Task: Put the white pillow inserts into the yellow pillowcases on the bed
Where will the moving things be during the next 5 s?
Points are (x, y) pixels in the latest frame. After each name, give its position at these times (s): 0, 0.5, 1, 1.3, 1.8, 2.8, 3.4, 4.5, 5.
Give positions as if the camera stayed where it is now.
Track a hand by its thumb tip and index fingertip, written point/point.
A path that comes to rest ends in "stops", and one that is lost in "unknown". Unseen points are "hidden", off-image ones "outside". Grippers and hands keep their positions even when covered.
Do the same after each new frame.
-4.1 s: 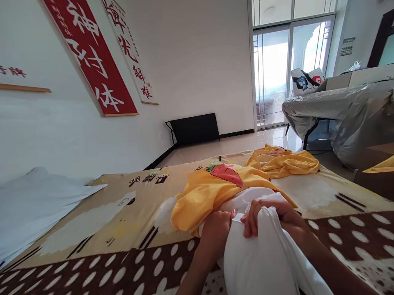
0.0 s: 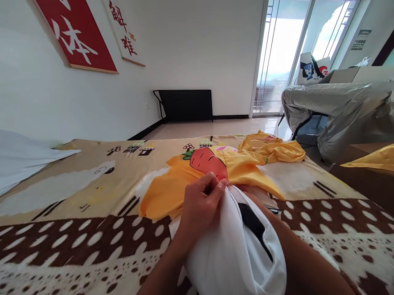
white pillow insert: (234, 246) (255, 226) (245, 222) (243, 211) (242, 206) (239, 208) (228, 237) outside outside
yellow pillowcase with carrot print: (200, 179) (217, 168) (217, 168) (217, 168) (217, 168) (191, 173) (186, 179) (171, 176) (172, 172)
left hand: (225, 182)/(215, 197) (268, 258)/(256, 197) (232, 200)/(232, 192) (220, 186)/(220, 181) (213, 176)/(222, 177) (222, 189)/(233, 183) (191, 201)/(186, 206) (176, 199)/(194, 181) (178, 192)/(187, 182)

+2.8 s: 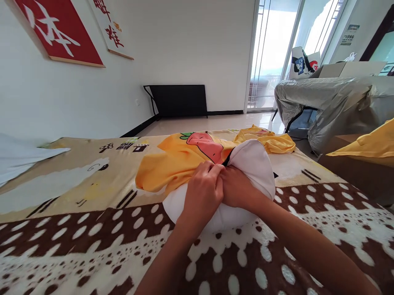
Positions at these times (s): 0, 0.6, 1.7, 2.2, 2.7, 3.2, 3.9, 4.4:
white pillow insert: (231, 193) (220, 215) (156, 259) (164, 248) (164, 243) (203, 214) (249, 180) (249, 190)
yellow pillowcase with carrot print: (185, 160) (181, 166) (167, 163) (167, 158) (174, 155) (135, 137) (230, 122) (253, 126)
left hand: (215, 175)/(224, 170) (186, 187)/(182, 193) (172, 185)/(188, 169) (174, 177)/(182, 169) (152, 167)/(145, 174) (172, 149)/(169, 165) (215, 147)/(217, 147) (225, 146)/(230, 145)
right hand: (214, 183)/(211, 181) (268, 206)/(281, 179) outside outside/(112, 294) (158, 230)/(182, 226) unknown

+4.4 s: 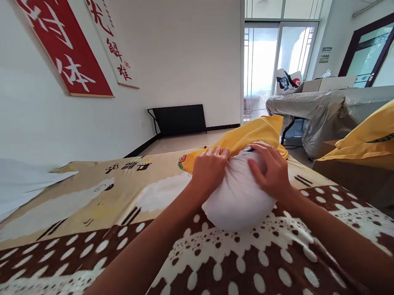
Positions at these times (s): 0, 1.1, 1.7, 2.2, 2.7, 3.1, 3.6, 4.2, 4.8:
white pillow insert: (237, 193) (248, 180) (234, 195) (243, 188) (235, 184) (234, 185) (250, 184) (244, 175) (226, 180)
yellow pillowcase with carrot print: (237, 141) (215, 155) (220, 154) (229, 149) (229, 148) (225, 152) (231, 153) (253, 135) (252, 142)
left hand: (217, 159)/(222, 157) (226, 171)/(232, 165) (207, 205)/(211, 190) (220, 185)/(219, 181) (214, 179)/(216, 179) (205, 180)/(206, 185) (208, 179)/(212, 190) (218, 172)/(220, 175) (202, 168)/(206, 167)
right hand: (250, 160)/(250, 148) (226, 173)/(224, 176) (244, 162)/(249, 170) (256, 161)/(255, 162) (239, 174)/(235, 173) (224, 192)/(223, 183) (225, 187)/(219, 178) (248, 161)/(259, 155) (221, 181)/(223, 175)

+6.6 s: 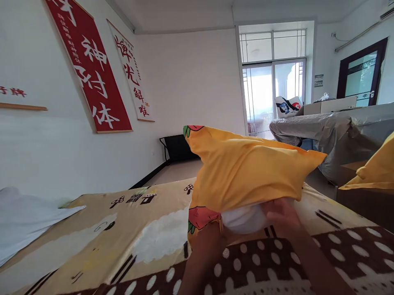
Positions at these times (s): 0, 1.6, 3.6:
white pillow insert: (245, 218) (242, 236) (217, 246)
yellow pillowcase with carrot print: (246, 176) (256, 191) (245, 209)
left hand: (217, 238)/(221, 233) (246, 222)/(242, 206) (193, 220)/(182, 243)
right hand: (264, 213)/(256, 196) (241, 208)/(238, 199) (257, 193)/(265, 212)

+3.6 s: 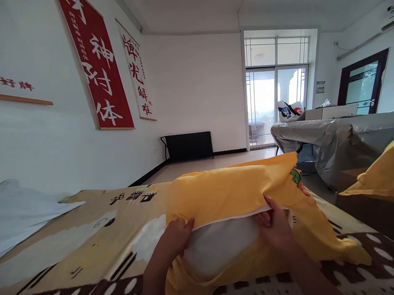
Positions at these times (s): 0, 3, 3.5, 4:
white pillow insert: (222, 243) hidden hidden outside
yellow pillowcase with carrot print: (249, 209) outside outside outside
left hand: (197, 218)/(187, 240) (177, 226)/(120, 267) (98, 199)/(89, 215) (61, 266)/(86, 242)
right hand: (262, 194)/(269, 212) (358, 196)/(348, 198) (340, 174)/(351, 186) (351, 203)/(326, 191)

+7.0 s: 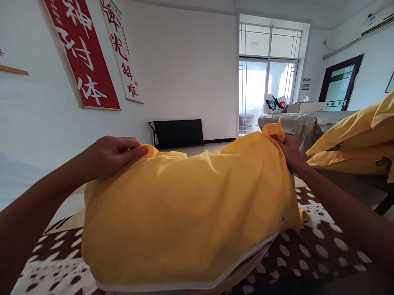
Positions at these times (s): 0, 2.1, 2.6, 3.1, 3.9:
white pillow insert: (240, 270) (167, 254) (202, 232) (203, 244) (206, 235)
yellow pillowcase with carrot print: (191, 209) (176, 170) (205, 173) (203, 184) (200, 182)

